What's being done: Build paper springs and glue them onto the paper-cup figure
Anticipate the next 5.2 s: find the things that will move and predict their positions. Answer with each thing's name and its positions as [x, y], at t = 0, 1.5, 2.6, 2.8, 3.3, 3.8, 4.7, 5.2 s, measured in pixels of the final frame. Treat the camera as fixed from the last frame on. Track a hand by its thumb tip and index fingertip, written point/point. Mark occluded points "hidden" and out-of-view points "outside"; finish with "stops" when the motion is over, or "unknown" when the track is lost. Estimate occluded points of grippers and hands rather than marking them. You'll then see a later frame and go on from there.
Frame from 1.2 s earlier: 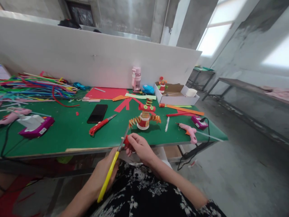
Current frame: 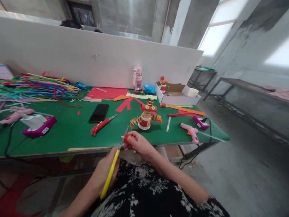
scissors with yellow and red handles: [120, 148] [124, 153] [121, 147] [121, 147] [120, 147] [119, 148] stops
red bottle cap: [127, 140] [134, 137] [131, 136] [130, 138] [130, 136] [129, 137] [128, 137] [126, 139]
left hand: [120, 159]/[122, 151] [129, 158]/[129, 164] [123, 157]/[123, 150] [121, 157]/[123, 148] [122, 156]/[123, 150] [121, 157]/[121, 149] [123, 156]/[121, 152] [123, 155]/[121, 149]
right hand: [125, 137]/[126, 138] [132, 142]/[127, 139] [127, 137]/[130, 135] [128, 135]/[128, 136] [126, 139]/[128, 135] [122, 138]/[126, 136] [119, 144]/[125, 134] [121, 135]/[124, 140]

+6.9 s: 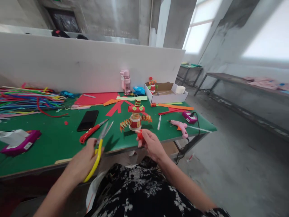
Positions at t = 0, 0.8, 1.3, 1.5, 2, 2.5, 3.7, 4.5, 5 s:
scissors with yellow and red handles: [98, 143] [103, 135] stops
red bottle cap: [140, 135] [136, 149] [135, 149] [134, 146] [133, 147] [130, 149] [130, 149] [132, 152] [159, 138]
thin wooden stick: hidden [132, 148] [131, 148] [129, 146] [128, 146] [126, 148] [126, 150] hidden hidden
left hand: [103, 147]/[100, 143] [132, 149]/[131, 147] [130, 146]/[126, 155] [129, 142]/[125, 155] [129, 143]/[125, 155] [128, 143]/[122, 157] [126, 143]/[121, 157] [133, 153]/[128, 163] unknown
right hand: [141, 128]/[137, 133] [137, 139]/[136, 149] [134, 142]/[134, 150] [130, 152]/[134, 142] [128, 153]/[130, 141] [126, 153]/[127, 145] [125, 153]/[129, 147] [126, 155]/[128, 153] [164, 128]/[157, 136]

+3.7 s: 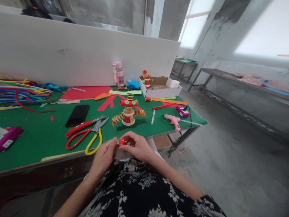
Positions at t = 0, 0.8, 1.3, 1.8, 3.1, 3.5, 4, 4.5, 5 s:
scissors with yellow and red handles: [94, 130] [94, 130] [94, 130] [94, 130] [94, 130] [98, 135] [90, 137] [94, 130] [123, 116]
red bottle cap: [122, 142] [124, 146] [152, 131] [126, 141] [86, 140] [88, 145] [87, 147] [102, 141] [132, 135]
left hand: [117, 137]/[113, 151] [124, 146]/[120, 157] unknown
right hand: [117, 147]/[121, 141] [118, 149]/[120, 147] [157, 121]/[149, 129] [128, 133]/[125, 141] [100, 135]/[103, 136] [107, 145]/[113, 151] [97, 153]/[104, 154] [105, 139]/[108, 136] [132, 140]/[131, 138]

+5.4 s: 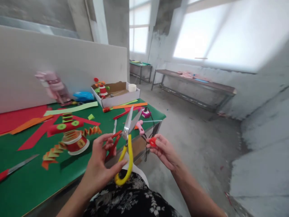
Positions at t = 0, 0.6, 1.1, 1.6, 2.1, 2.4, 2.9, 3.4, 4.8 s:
scissors with yellow and red handles: [125, 136] [122, 158] [126, 166] [126, 167] [127, 167] [123, 166] [123, 167] [121, 169] [109, 172]
red bottle cap: [153, 142] [148, 141] [143, 143] [142, 144] [141, 142] [138, 143] [137, 144] [137, 144] [119, 146]
left hand: [125, 156]/[114, 135] [119, 166]/[123, 151] [113, 170]/[125, 159] unknown
right hand: [155, 141]/[155, 139] [151, 138]/[147, 140] [146, 138]/[142, 144] [144, 138]/[142, 144] [143, 138]/[142, 143] [140, 138]/[140, 144] [140, 140]/[140, 145] [138, 147]/[138, 142] [118, 152]/[119, 142]

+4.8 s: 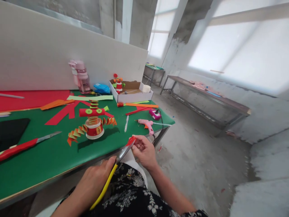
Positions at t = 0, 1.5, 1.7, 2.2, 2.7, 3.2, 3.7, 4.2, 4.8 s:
scissors with yellow and red handles: [116, 163] [90, 176] [88, 179] [80, 179] [85, 178] [82, 184] [81, 182] [82, 183] [85, 182]
red bottle cap: [132, 140] [100, 145] [100, 143] [94, 146] [96, 146] [94, 146] [91, 150] [92, 149] [93, 148]
left hand: [104, 173]/[116, 162] [72, 198]/[88, 180] [71, 204]/[85, 186] [70, 199]/[82, 184] [67, 203]/[82, 184] [69, 201]/[80, 188] [66, 205]/[82, 185] [64, 208]/[79, 190] [72, 199]/[82, 187]
right hand: [130, 145]/[132, 137] [101, 146]/[101, 142] [99, 148]/[101, 141] [94, 155]/[95, 143] [95, 155]/[95, 144] [96, 146]/[95, 144] [91, 152]/[93, 147] stops

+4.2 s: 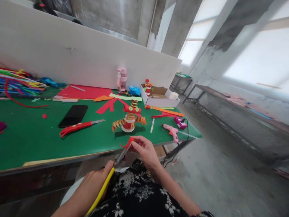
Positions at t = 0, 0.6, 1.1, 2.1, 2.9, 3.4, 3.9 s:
left hand: [101, 181]/[112, 172] [107, 177]/[113, 171] [106, 179]/[113, 172] [110, 172]/[116, 167] [114, 172]/[118, 168] [112, 173]/[117, 172] unknown

